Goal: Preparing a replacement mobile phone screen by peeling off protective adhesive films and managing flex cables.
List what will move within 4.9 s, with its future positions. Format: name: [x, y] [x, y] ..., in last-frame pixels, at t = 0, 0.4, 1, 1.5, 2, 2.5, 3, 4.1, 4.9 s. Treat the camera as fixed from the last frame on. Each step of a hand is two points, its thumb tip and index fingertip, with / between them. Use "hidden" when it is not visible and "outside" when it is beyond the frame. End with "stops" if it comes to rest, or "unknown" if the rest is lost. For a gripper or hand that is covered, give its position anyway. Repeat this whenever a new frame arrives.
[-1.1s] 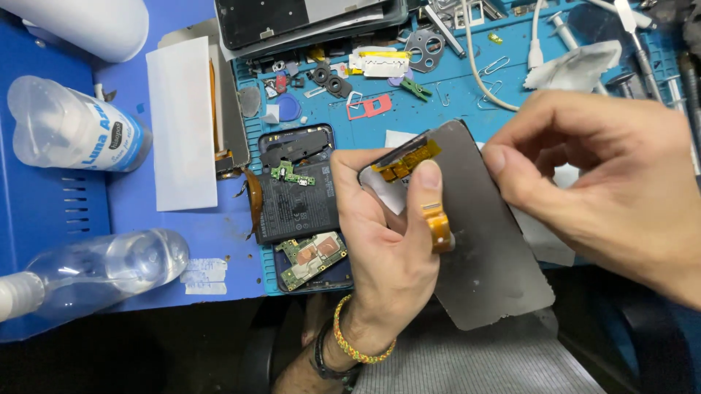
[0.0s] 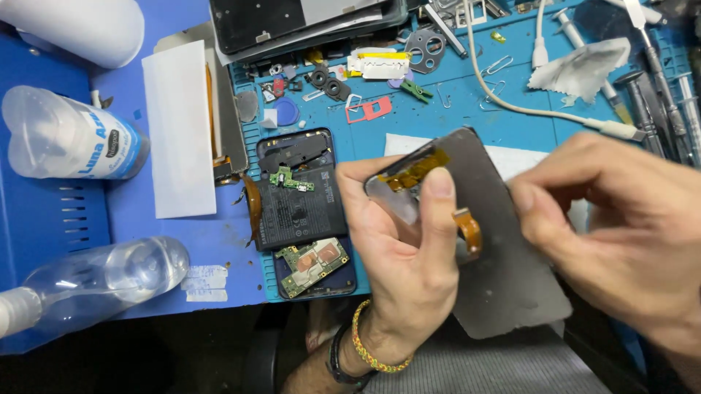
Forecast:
grey phone screen with orange flex cable: [471, 232] [460, 235] [441, 229] [443, 234] [467, 243] [420, 221] [433, 226] [446, 200] [439, 202]
left hand: [439, 181]/[409, 172] [431, 187]/[398, 175] [409, 180]/[376, 173] [416, 186]/[387, 181] [438, 196]/[404, 179] [375, 173]/[352, 160] [399, 179]/[366, 172] [333, 193]/[347, 114] [449, 181]/[401, 158]
right hand: [511, 186]/[516, 193] [502, 170]/[510, 183] [490, 205]/[496, 212] [488, 194]/[492, 205] [497, 169]/[503, 176] [484, 222]/[490, 239] [483, 197]/[489, 210] [505, 190]/[506, 197] [502, 189]/[500, 197]

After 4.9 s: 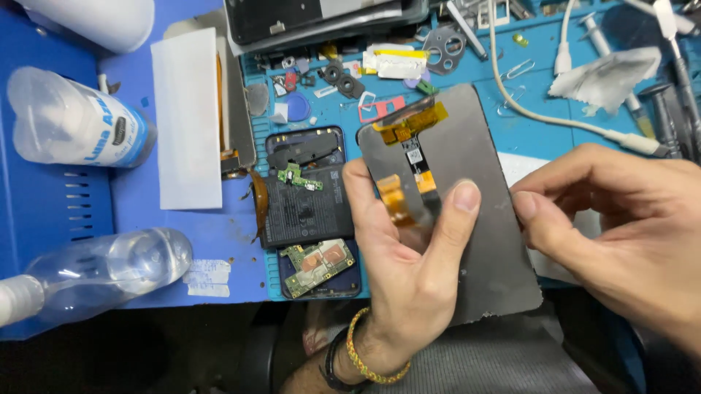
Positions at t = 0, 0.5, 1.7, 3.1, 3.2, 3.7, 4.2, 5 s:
grey phone screen with orange flex cable: [451, 207] [446, 213] [446, 210] [464, 223] [463, 224] [464, 218] [467, 220] [480, 224]
left hand: [465, 188]/[415, 160] [453, 182]/[393, 135] [458, 188]/[396, 146] [498, 217]/[439, 176] [502, 220]/[443, 179] [498, 210]/[441, 163] [497, 209]/[440, 174] [521, 221]/[462, 187]
right hand: [516, 197]/[513, 205] [501, 187]/[495, 200] [506, 181]/[507, 183] [537, 191]/[529, 189] [536, 188]/[527, 195] [533, 188]/[549, 190] [552, 159]/[556, 187] [555, 153]/[536, 155]

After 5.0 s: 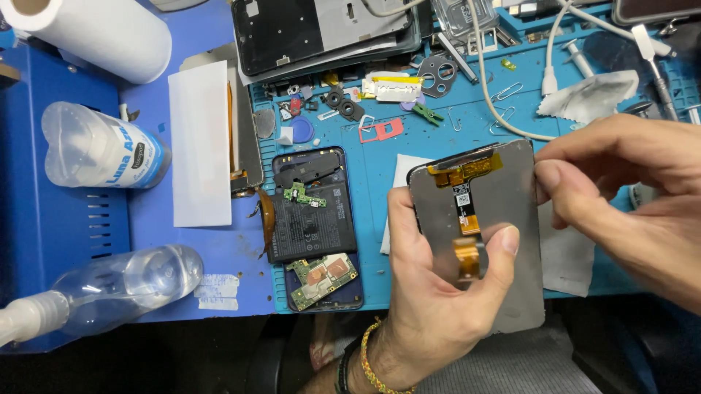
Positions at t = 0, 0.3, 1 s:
left hand: [516, 235]/[459, 203] [515, 239]/[457, 207] [501, 228]/[460, 178]
right hand: [547, 169]/[529, 171] [538, 181]/[546, 192] [542, 187]/[551, 149]

